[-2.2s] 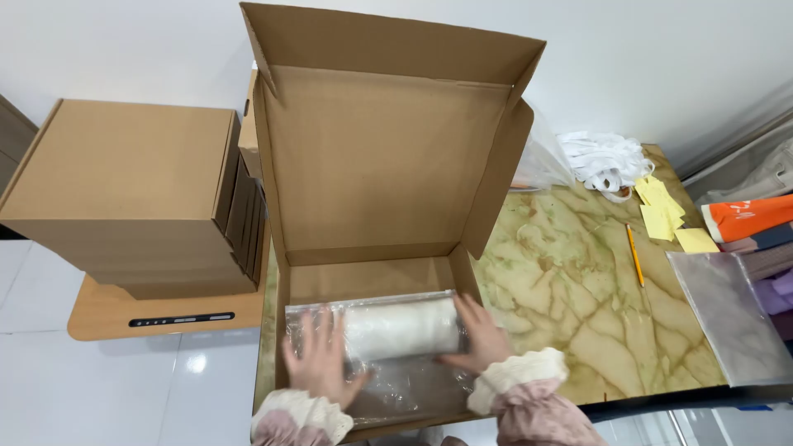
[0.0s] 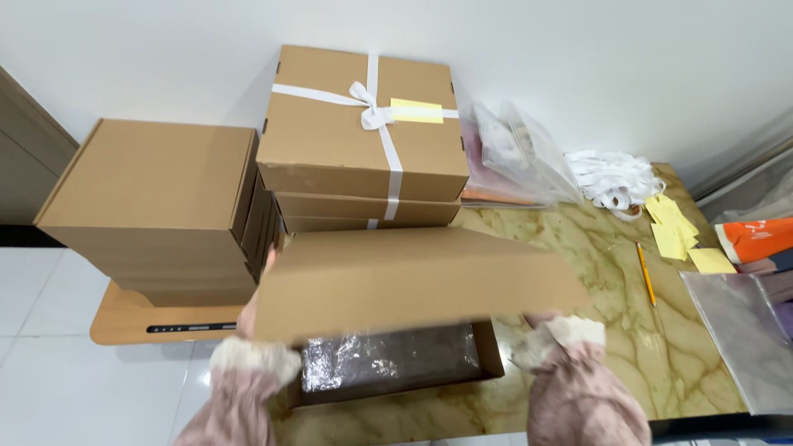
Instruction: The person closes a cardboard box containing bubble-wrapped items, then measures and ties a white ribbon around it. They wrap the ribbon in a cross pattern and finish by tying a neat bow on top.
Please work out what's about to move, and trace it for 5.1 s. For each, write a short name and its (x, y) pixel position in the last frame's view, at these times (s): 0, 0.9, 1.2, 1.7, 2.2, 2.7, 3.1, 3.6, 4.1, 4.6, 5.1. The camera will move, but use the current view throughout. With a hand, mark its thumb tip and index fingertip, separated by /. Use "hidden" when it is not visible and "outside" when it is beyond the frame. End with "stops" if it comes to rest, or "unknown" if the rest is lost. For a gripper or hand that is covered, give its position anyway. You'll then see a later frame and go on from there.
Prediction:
brown cardboard mailer box: (403, 310) (394, 337) (392, 328) (394, 338) (412, 302) (408, 263) (403, 272) (390, 311) (383, 302) (327, 283) (327, 283)
left hand: (304, 293)/(271, 261) outside/(283, 405) (293, 428)/(269, 375) (284, 378)/(259, 353) (229, 305)/(246, 275) (284, 256)/(263, 240) (280, 289)/(246, 255) (263, 370)/(247, 332) (348, 345)/(315, 311) (351, 331)/(330, 298) (473, 338)/(451, 298)
right hand: (588, 355)/(588, 353) (522, 433)/(512, 367) (510, 402)/(522, 343) (523, 356)/(514, 335) (603, 265)/(571, 245) (536, 241)/(538, 220) (529, 268)/(544, 233) (515, 354)/(532, 314) (429, 340)/(446, 308) (438, 331)/(453, 300) (509, 352)/(526, 325)

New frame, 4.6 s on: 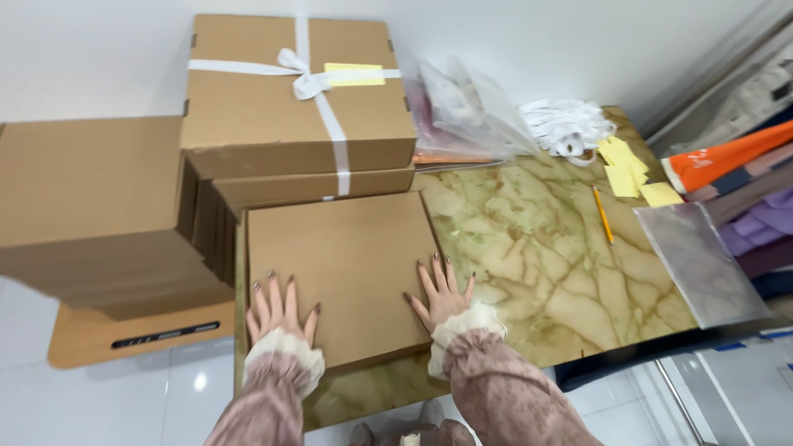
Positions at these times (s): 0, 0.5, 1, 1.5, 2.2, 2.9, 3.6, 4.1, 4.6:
length of white ribbon: hidden hidden hidden hidden hidden (644, 102) (581, 198) (566, 211) (569, 209)
left hand: (318, 311)/(292, 282) (442, 299)/(416, 263) (483, 264)/(463, 236) (502, 242)/(482, 217) (519, 241)/(501, 213) (513, 228)/(497, 219) (570, 235)/(572, 243) (568, 303)/(561, 309) (557, 246)/(554, 249)
right hand: (408, 297)/(419, 265) (479, 306)/(493, 279) (519, 250)/(525, 232) (559, 161)/(561, 161) (559, 143)/(561, 143) (649, 89)/(649, 98) (598, 256)/(587, 260) (552, 210)/(547, 215) (559, 279)/(555, 282)

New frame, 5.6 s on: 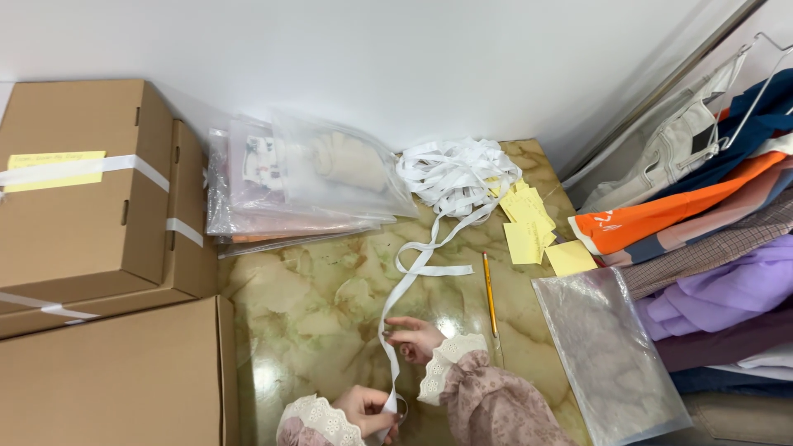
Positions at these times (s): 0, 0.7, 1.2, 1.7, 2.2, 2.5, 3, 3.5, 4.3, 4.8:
length of white ribbon: (390, 304) (389, 302) (402, 294) (402, 285) (401, 288) (406, 296) (429, 282) (480, 292) (554, 339) (473, 352)
yellow pencil: (489, 295) (489, 295) (490, 281) (508, 272) (496, 266) stops
left hand: (402, 415)/(395, 428) (383, 366)/(382, 346) (391, 355)/(393, 369) (382, 355)/(382, 370) (390, 357)/(388, 368) (395, 365)/(391, 378) (361, 361)/(360, 372) (333, 360)/(331, 371) (280, 352)/(279, 353) (253, 351)/(251, 364)
right hand: (389, 335)/(386, 324) (386, 330)/(381, 315) (475, 306)/(480, 294) (507, 288)/(511, 293) (459, 274)/(470, 277) (394, 287)/(395, 301) (475, 224)/(472, 228) (627, 216)/(619, 223) outside (717, 364)/(719, 349)

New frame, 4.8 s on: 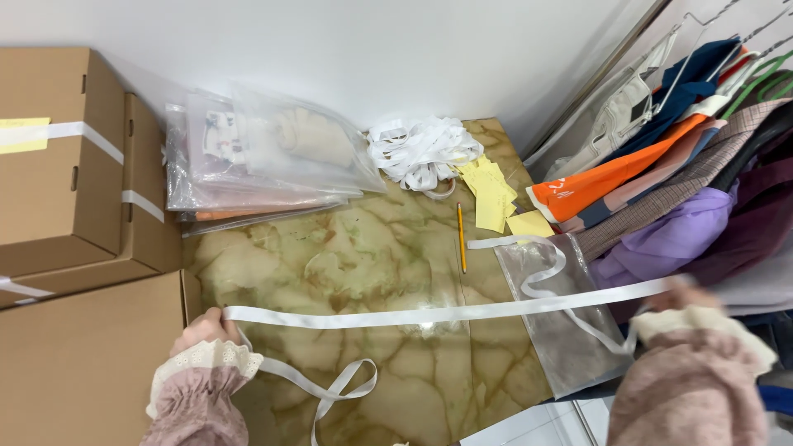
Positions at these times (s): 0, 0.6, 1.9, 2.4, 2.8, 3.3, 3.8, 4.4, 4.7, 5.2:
length of white ribbon: (446, 313) (381, 343) (381, 291) (373, 285) (372, 283) (374, 281) (373, 281) (364, 281) (365, 282) (362, 289)
yellow pencil: (461, 238) (461, 238) (461, 238) (461, 238) (466, 234) (483, 233) stops
left hand: (229, 319)/(227, 333) (239, 330)/(237, 336) (255, 350)/(242, 324) (303, 336)/(282, 305) (299, 336)/(276, 308) (284, 338)/(263, 309) (282, 336)/(261, 308) (294, 343)/(278, 341) (330, 429)/(307, 429) outside
right hand: (665, 313)/(667, 300) (443, 351)/(448, 331) (455, 271)/(460, 257) (403, 307)/(406, 278) (439, 284)/(448, 262) (459, 269)/(474, 257) (418, 287)/(428, 266) (374, 358)/(377, 332) (366, 369)/(373, 363) (335, 381)/(343, 381)

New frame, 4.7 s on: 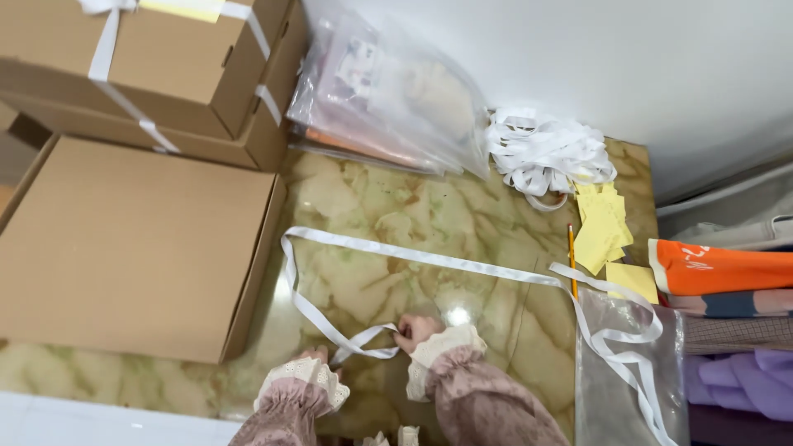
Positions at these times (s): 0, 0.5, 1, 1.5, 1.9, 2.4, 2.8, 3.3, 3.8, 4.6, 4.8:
brown cardboard mailer box: (134, 248) (134, 248) (134, 248) (116, 267) (93, 270) (74, 289) (327, 305) (460, 304) (422, 290) stops
length of white ribbon: (428, 258) (423, 262) (413, 262) (413, 262) (413, 262) (413, 262) (413, 262) (413, 262) (413, 262) (287, 278) (280, 287)
left hand: (343, 372)/(323, 361) (274, 372)/(267, 368) (71, 330)/(73, 332) (5, 272)/(8, 271) outside outside (207, 331)/(204, 305) (362, 303)/(353, 280) (306, 297)/(301, 284) (270, 288)/(270, 289) (271, 297)/(271, 304)
right hand: (394, 337)/(402, 335) (362, 333)/(370, 337) (301, 294)/(321, 264) (216, 283)/(241, 271) (192, 284)/(227, 275) (223, 314)/(264, 277) (447, 333)/(463, 300) (550, 330)/(560, 300) (511, 304)/(531, 284) (412, 308)/(437, 274) (406, 310)/(431, 276)

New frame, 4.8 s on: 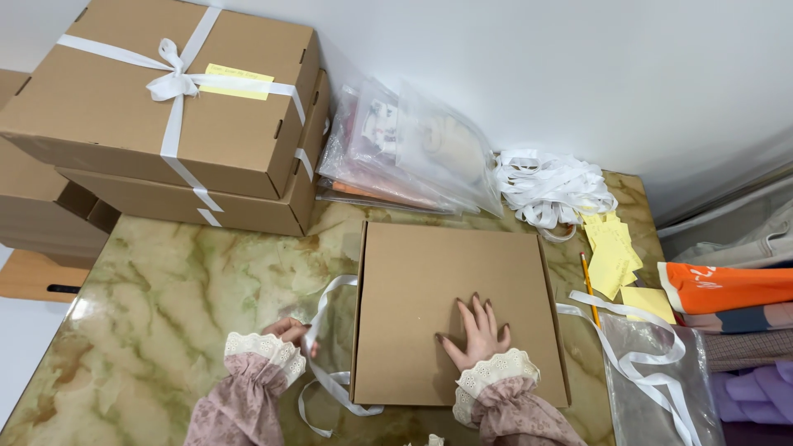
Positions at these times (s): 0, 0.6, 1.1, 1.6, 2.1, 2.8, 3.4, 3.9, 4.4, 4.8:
length of white ribbon: (315, 325) (315, 315) (350, 342) (451, 289) (462, 296) (496, 286) (473, 266) (470, 265) (457, 270) (458, 264)
left hand: (310, 334)/(311, 342) (307, 311)/(316, 289) (381, 307)/(392, 277) (370, 278)/(380, 254) (373, 315)/(373, 299) (397, 306)/(385, 309) (442, 303)/(435, 318) (434, 297)/(430, 314) (432, 295)/(429, 313) (426, 291)/(425, 308)
right hand: (439, 338)/(459, 303) (436, 335)/(454, 299) (366, 296)/(365, 300) (524, 260)/(508, 267) (579, 282)/(584, 288) (627, 262)/(625, 254) (633, 284)/(630, 284) (580, 341)/(594, 335) (579, 338)/(592, 333) (590, 332)/(585, 337)

